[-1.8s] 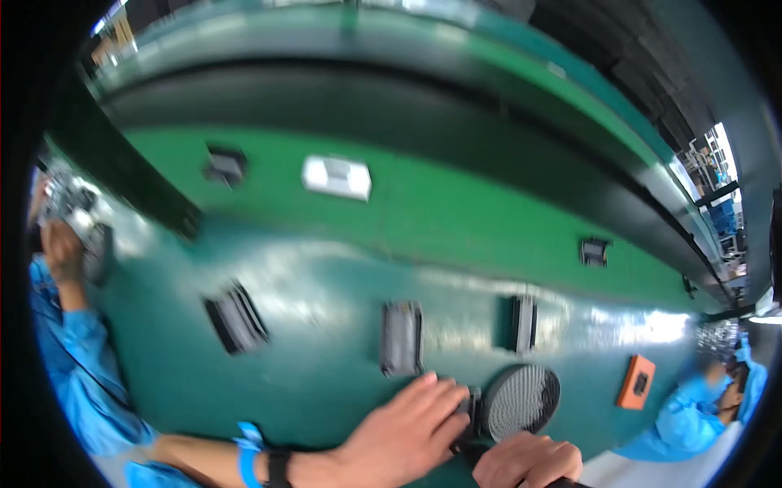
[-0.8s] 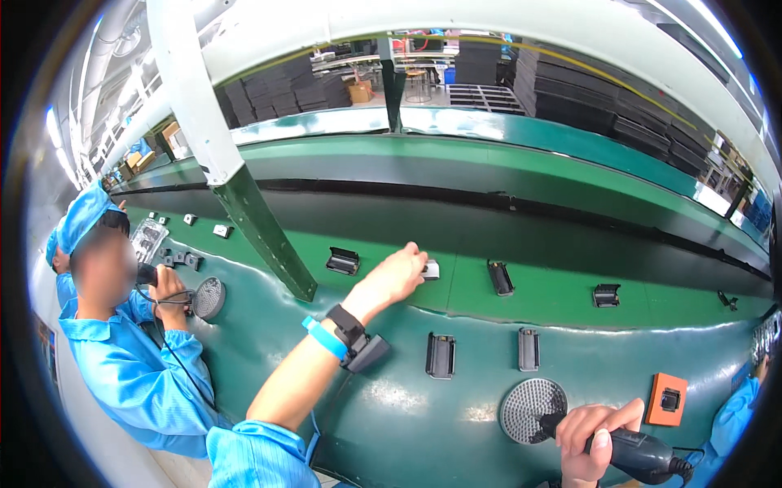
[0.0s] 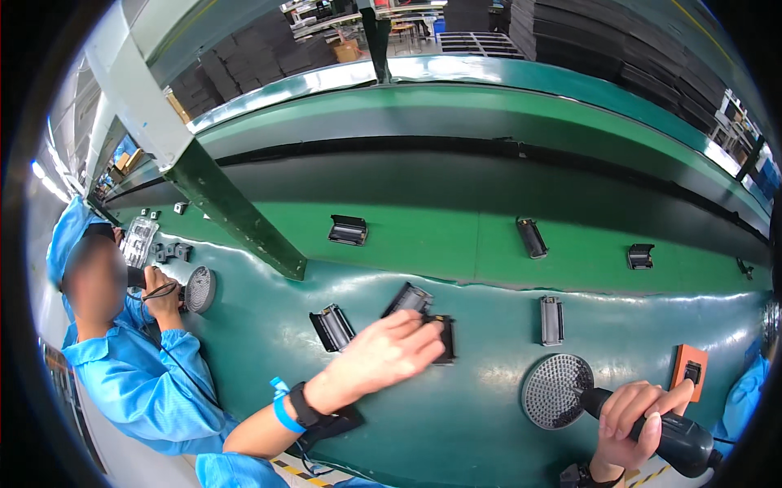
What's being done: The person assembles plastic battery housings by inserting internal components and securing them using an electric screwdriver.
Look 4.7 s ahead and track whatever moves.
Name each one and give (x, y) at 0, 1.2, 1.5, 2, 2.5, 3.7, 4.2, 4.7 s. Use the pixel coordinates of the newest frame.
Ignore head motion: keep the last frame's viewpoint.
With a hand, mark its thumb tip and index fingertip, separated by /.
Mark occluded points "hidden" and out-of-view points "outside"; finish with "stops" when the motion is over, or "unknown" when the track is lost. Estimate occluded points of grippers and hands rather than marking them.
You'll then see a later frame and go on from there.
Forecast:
black electric screwdriver: (648, 427) (616, 382) (608, 386) (579, 407) (584, 399) (600, 408) (605, 401) (617, 392)
black plastic battery housing: (441, 339) (493, 416) (498, 418) (500, 423) (500, 422) (494, 424) (488, 418) (488, 421)
black battery housing with silver face: (408, 304) (375, 295) stops
left hand: (417, 355)/(425, 346) (478, 443)/(490, 417) (481, 442)/(492, 419) (487, 435)/(495, 426) (488, 433)/(495, 425) (478, 447)/(490, 424) (475, 441)/(486, 420) (474, 446)/(483, 422)
right hand: (653, 413)/(659, 409) (632, 370)/(629, 368) (620, 377)/(622, 373) (605, 412)/(609, 395) (603, 392)/(614, 385) (577, 414)/(596, 423) (554, 421)/(570, 401) (639, 387)/(643, 377)

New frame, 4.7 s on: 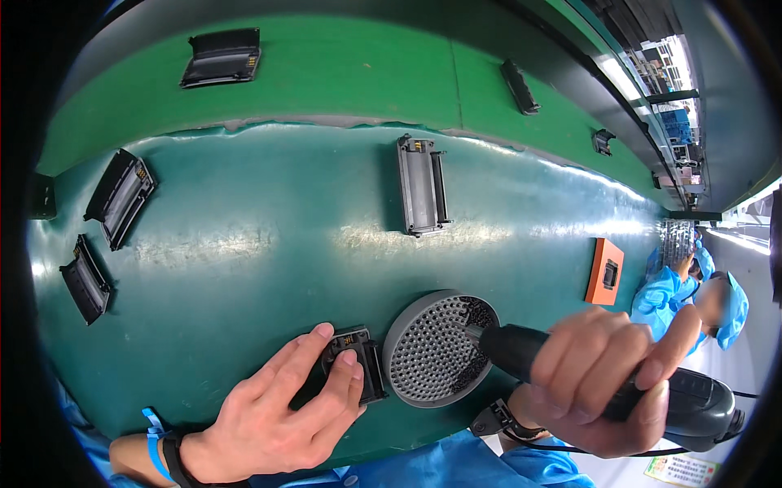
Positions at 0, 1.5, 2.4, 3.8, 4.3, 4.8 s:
black electric screwdriver: (611, 381) (475, 481) (472, 479) (605, 373) (599, 362) (571, 389)
black plastic battery housing: (353, 366) (364, 354) (362, 357) (364, 347) (368, 348) (377, 345)
left hand: (347, 404)/(347, 375) (348, 388)/(350, 371) (345, 383)/(345, 373) (333, 386)/(347, 373) (331, 388)/(347, 375) (343, 388)/(349, 379)
right hand: (663, 391)/(659, 361) outside outside (654, 378)/(653, 335) (645, 355)/(641, 322) (676, 388)/(662, 367)

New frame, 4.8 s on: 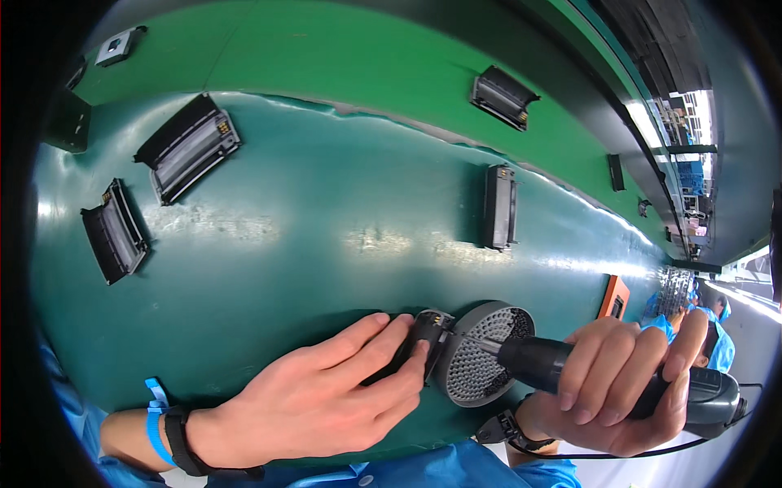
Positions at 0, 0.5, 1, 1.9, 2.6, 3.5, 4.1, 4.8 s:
black electric screwdriver: (611, 381) (586, 362) (571, 389) (588, 449) (599, 462) (595, 446) (566, 405) (552, 412)
black plastic battery housing: (422, 345) (421, 345) (419, 346) (410, 345) (410, 345) (415, 347) (400, 346) (409, 348)
right hand: (686, 377)/(676, 363) (662, 353)/(646, 335) (650, 396)/(638, 368) outside/(660, 453) outside/(655, 465) (658, 481)/(663, 444) (621, 439)/(626, 390) (569, 481)/(610, 409)

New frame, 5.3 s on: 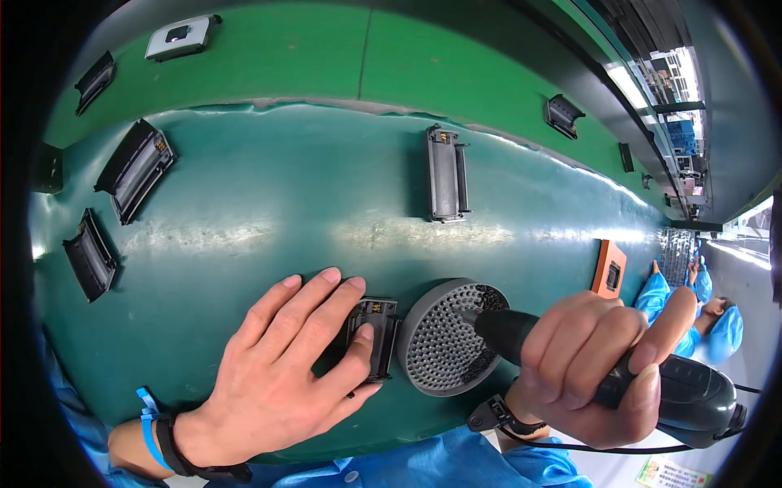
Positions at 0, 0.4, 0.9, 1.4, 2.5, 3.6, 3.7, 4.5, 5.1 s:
black electric screwdriver: (611, 370) (603, 353) (590, 351) (522, 428) (479, 445) (417, 467) (413, 467) (608, 390) (631, 340)
black plastic battery housing: (371, 340) (372, 340) (374, 336) (392, 332) (394, 335) (394, 334) (392, 334) (175, 79) (182, 24)
black battery housing with silver face: (180, 38) (180, 38) (180, 38) (180, 38) (180, 38) (180, 38) (180, 38) (180, 38) (234, 67)
left hand: (364, 387)/(358, 344) (357, 387)/(355, 345) (362, 380)/(358, 340) (364, 374)/(370, 342) (359, 368)/(368, 344) (359, 368)/(363, 346) (360, 368)/(362, 345) (135, 111)/(117, 66) (372, 67)/(383, 32)
right hand: (653, 378)/(652, 344) (647, 355)/(640, 326) (635, 357)/(632, 332) outside/(603, 443) outside/(547, 464) outside outside (594, 384)/(590, 356) (641, 312)/(625, 296)

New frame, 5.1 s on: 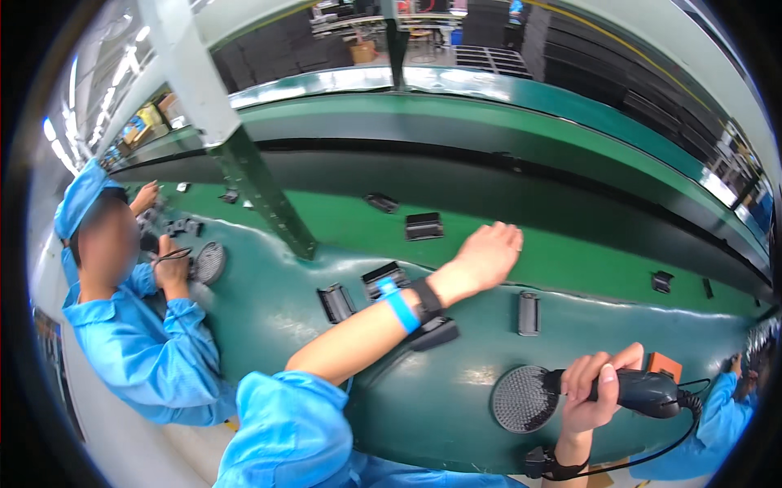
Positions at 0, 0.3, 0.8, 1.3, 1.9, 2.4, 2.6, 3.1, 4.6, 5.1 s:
black electric screwdriver: (617, 388) (616, 384) (621, 387) (587, 378) (573, 370) (560, 391) (552, 384) (543, 375) (551, 380) (560, 403)
black battery housing with silver face: (484, 264) (486, 277) (490, 299) (468, 384) (481, 383) (486, 389) (485, 388) (485, 385) (481, 378) (486, 373)
left hand: (508, 259)/(515, 237) (525, 251)/(530, 235) (474, 292)/(482, 285) (440, 411)/(465, 385) (452, 409)/(474, 387) (465, 410)/(479, 398) (466, 410)/(478, 397) (468, 410)/(479, 396) (454, 407)/(474, 384) (462, 405)/(479, 380)
right hand: (613, 366)/(615, 367) (619, 359)/(618, 365) (634, 368)/(634, 367) (609, 364)/(600, 360) (595, 356)/(590, 355) (584, 390)/(592, 377) (574, 381)/(581, 370) (565, 369)/(565, 361) (566, 381)/(572, 368) (582, 399)/(592, 386)

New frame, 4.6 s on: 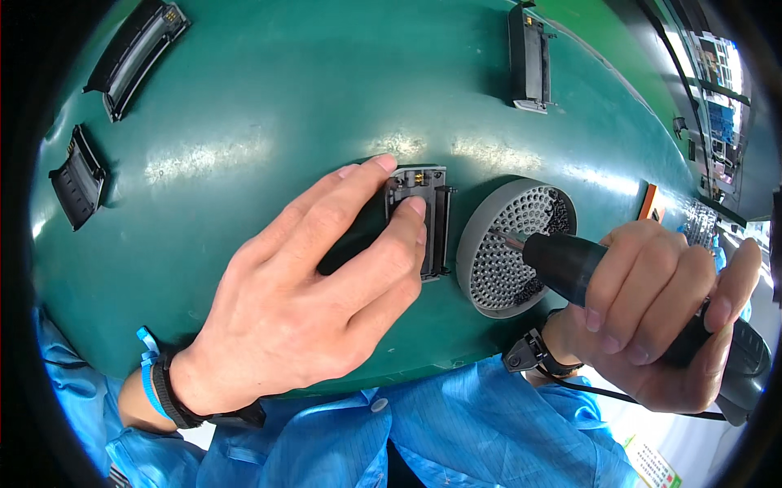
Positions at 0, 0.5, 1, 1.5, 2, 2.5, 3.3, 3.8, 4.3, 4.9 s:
black electric screwdriver: (641, 303) (636, 345) (602, 342) (608, 342) (584, 372) (568, 370) (662, 301) (661, 315) (639, 275) (631, 247)
black battery housing with silver face: (415, 223) (429, 211) (429, 205) (434, 203) (430, 202) (430, 200) (410, 211) (416, 220) (438, 222) (453, 209)
left hand: (365, 290)/(398, 239) (381, 281)/(408, 228) (392, 261)/(402, 228) (402, 253)/(408, 232) (408, 249)/(423, 209) (408, 245)/(427, 205) (363, 280)/(399, 224) (373, 287)/(400, 239) (394, 276)/(412, 247) (413, 266)/(427, 238)
right hand: (703, 363)/(713, 314) (705, 409)/(717, 364) (653, 436)/(688, 362) (652, 439)/(692, 363) outside/(669, 436) outside/(651, 441) (717, 352)/(722, 306) (715, 340)/(707, 294) (756, 351)/(758, 300) (752, 302)/(747, 248)

